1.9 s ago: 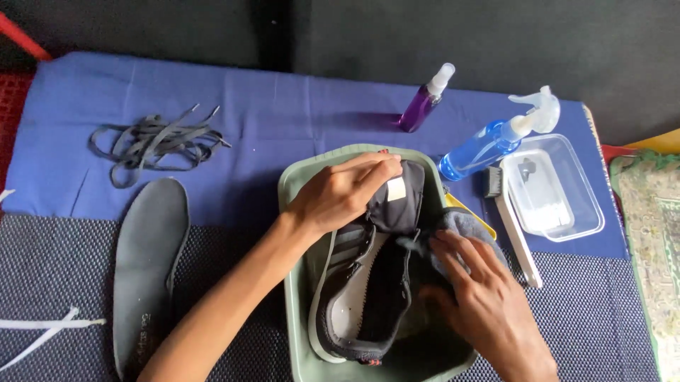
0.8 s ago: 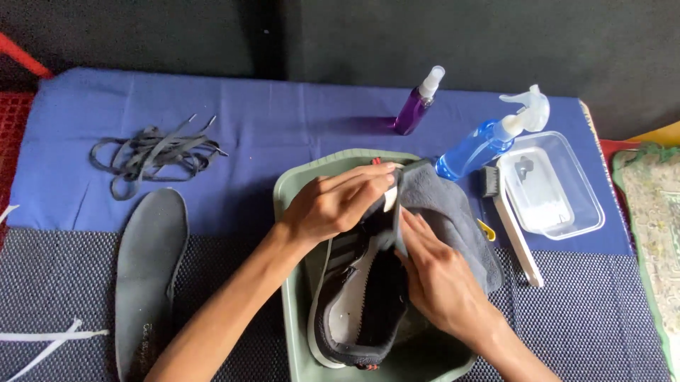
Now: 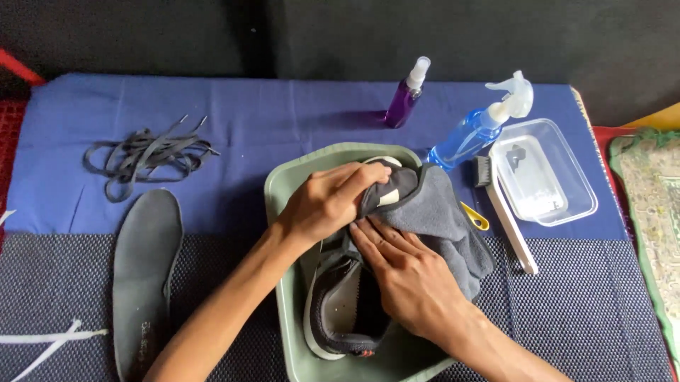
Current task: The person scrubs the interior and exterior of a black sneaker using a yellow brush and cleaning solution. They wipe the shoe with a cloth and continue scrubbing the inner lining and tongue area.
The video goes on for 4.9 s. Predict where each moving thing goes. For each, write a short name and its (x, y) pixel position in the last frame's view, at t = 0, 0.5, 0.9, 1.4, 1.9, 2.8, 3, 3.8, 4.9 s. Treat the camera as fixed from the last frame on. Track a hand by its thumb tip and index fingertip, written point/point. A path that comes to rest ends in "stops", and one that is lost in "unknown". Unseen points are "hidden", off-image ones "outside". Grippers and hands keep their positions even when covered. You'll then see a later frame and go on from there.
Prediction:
black sneaker: (348, 271) (351, 262) (352, 261) (360, 257) (360, 256) (368, 258) (370, 259) (366, 269) (357, 257)
yellow and gray cloth: (438, 223) (438, 217) (430, 220) (513, 287) (489, 285) stops
blue trigger spray bottle: (475, 132) (475, 132) (475, 132) (475, 132) (475, 132) (475, 132) (475, 132) (471, 129) (575, 237)
left hand: (354, 176)/(384, 175) (335, 169)/(374, 165) (336, 168)/(378, 164) (339, 169)/(379, 169) (344, 172)/(373, 178) (359, 238)/(380, 206) (362, 238)/(380, 205) (391, 268)/(342, 235) (348, 262)/(315, 230)
right hand: (382, 275)/(353, 227) (397, 267)/(381, 226) (421, 274)/(401, 268) (570, 257)/(574, 222) (390, 289)/(391, 283) (478, 218)/(476, 197) (443, 208)/(452, 189) (468, 123)/(485, 88) (612, 167)/(623, 179)

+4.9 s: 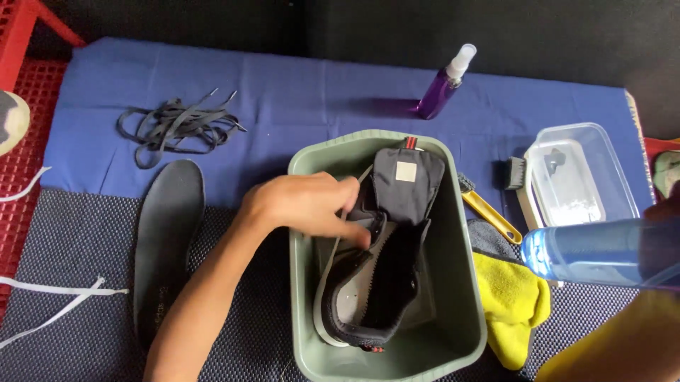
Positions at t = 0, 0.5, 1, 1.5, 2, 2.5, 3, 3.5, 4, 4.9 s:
black sneaker: (377, 249) (385, 258) (405, 210) (403, 243) (403, 245) (398, 247) (397, 244) (393, 242) (398, 242) (403, 243)
blue trigger spray bottle: (611, 255) (607, 272) (624, 303) (522, 296) (481, 312) (471, 302) (488, 337) (516, 328) (544, 135) (525, 128)
yellow-handled brush: (487, 211) (487, 211) (487, 211) (487, 211) (487, 211) (487, 211) (487, 211) (487, 211) (487, 211) (520, 202)
left hand: (368, 254)/(337, 217) (393, 245)/(352, 204) (425, 300)/(415, 227) (419, 302)/(400, 273) (416, 297)/(389, 269) (416, 297)/(391, 271) (418, 297)/(393, 270) (417, 297)/(394, 270) (420, 294)/(394, 272) (422, 295)/(391, 276)
right hand: (667, 184)/(678, 198) (672, 279)/(650, 241) (672, 338)/(582, 249) (497, 311)/(490, 305) (455, 325)/(437, 282) (447, 319)/(450, 287) (461, 356)/(433, 299) (494, 346)/(463, 289) (575, 107)/(556, 109) (520, 217)/(521, 200)

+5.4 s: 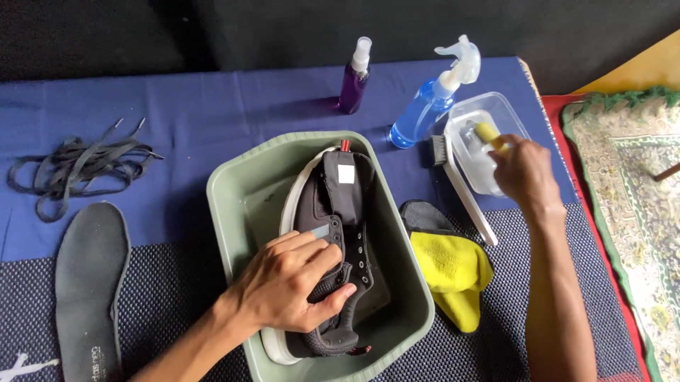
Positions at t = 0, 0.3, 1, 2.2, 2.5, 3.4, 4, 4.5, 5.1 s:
yellow-handled brush: (492, 139) (518, 137) (352, 262) (356, 253) (352, 228) (365, 272) (367, 232) (354, 230) (347, 227)
left hand: (354, 284)/(322, 274) (348, 280)/(326, 266) (340, 276)/(322, 271) (342, 272)/(322, 271) (342, 272)/(320, 273) (339, 272)/(319, 273) (338, 272)/(319, 272) (338, 270)/(319, 272) (328, 265)/(310, 274)
right hand: (498, 152)/(498, 140) (522, 154)/(520, 135) (377, 264)/(365, 260) (383, 259)/(361, 250) (377, 246)/(363, 237) (412, 270)/(376, 265) (401, 252)/(381, 234) (383, 256)/(365, 239) (364, 243)/(355, 228)

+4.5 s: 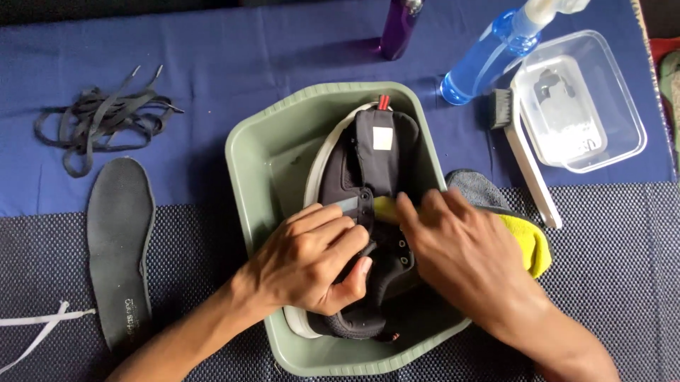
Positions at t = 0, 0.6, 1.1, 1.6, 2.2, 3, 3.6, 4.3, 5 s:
yellow-handled brush: (391, 208) (381, 205) (374, 238) (366, 254) (377, 210) (378, 216) (371, 257) (386, 220) (376, 214)
left hand: (369, 259)/(347, 257) (357, 253)/(336, 260) (352, 250)/(334, 258) (348, 250)/(330, 258) stops
right hand: (422, 238)/(402, 217) (400, 221)/(391, 203) (401, 243)/(378, 235) (381, 245)/(376, 239) (385, 229)/(378, 217) (397, 238)/(376, 221) (395, 257)/(379, 250) (426, 235)/(393, 219) (418, 234)/(386, 196)

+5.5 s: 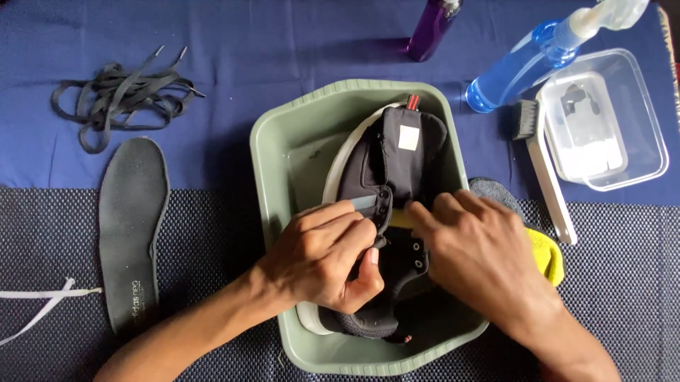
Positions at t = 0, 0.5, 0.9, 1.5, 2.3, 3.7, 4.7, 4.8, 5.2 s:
yellow-handled brush: (403, 219) (392, 229) (405, 240) (396, 248) (392, 235) (412, 237) (422, 233) (415, 244) (412, 232)
right hand: (433, 242)/(411, 223) (410, 246)/(397, 238) (388, 261)/(402, 270) (400, 260)/(390, 252) (425, 241)/(398, 225) (452, 249)/(426, 220) (461, 239)/(442, 217) (465, 253)/(429, 231) (455, 248)/(430, 223)

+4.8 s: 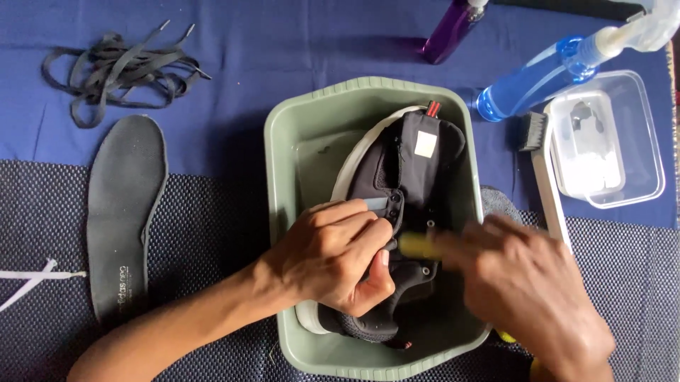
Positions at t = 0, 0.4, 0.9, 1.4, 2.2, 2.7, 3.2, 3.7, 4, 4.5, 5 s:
yellow-handled brush: (422, 246) (421, 235) (412, 212) (398, 237) (403, 257) (404, 262) (408, 251) (416, 228) (411, 244) (501, 217) (413, 219)
left hand: (385, 251)/(365, 257) (385, 252)/(365, 256) (386, 252)/(368, 253) (389, 251)/(367, 256) (386, 252)/(366, 255) (389, 255)/(392, 241) (380, 253)/(390, 257) (382, 251)/(389, 260) (386, 252)/(387, 261) stops
right hand: (472, 259)/(437, 234) (464, 254)/(439, 227) (446, 251)/(422, 209) (435, 269)/(406, 221) (430, 260)/(409, 240) (443, 264)/(421, 251) (428, 248)/(421, 249) (445, 233)/(427, 221) (429, 246)/(417, 239) (433, 245)/(417, 239) (438, 236)/(421, 228)

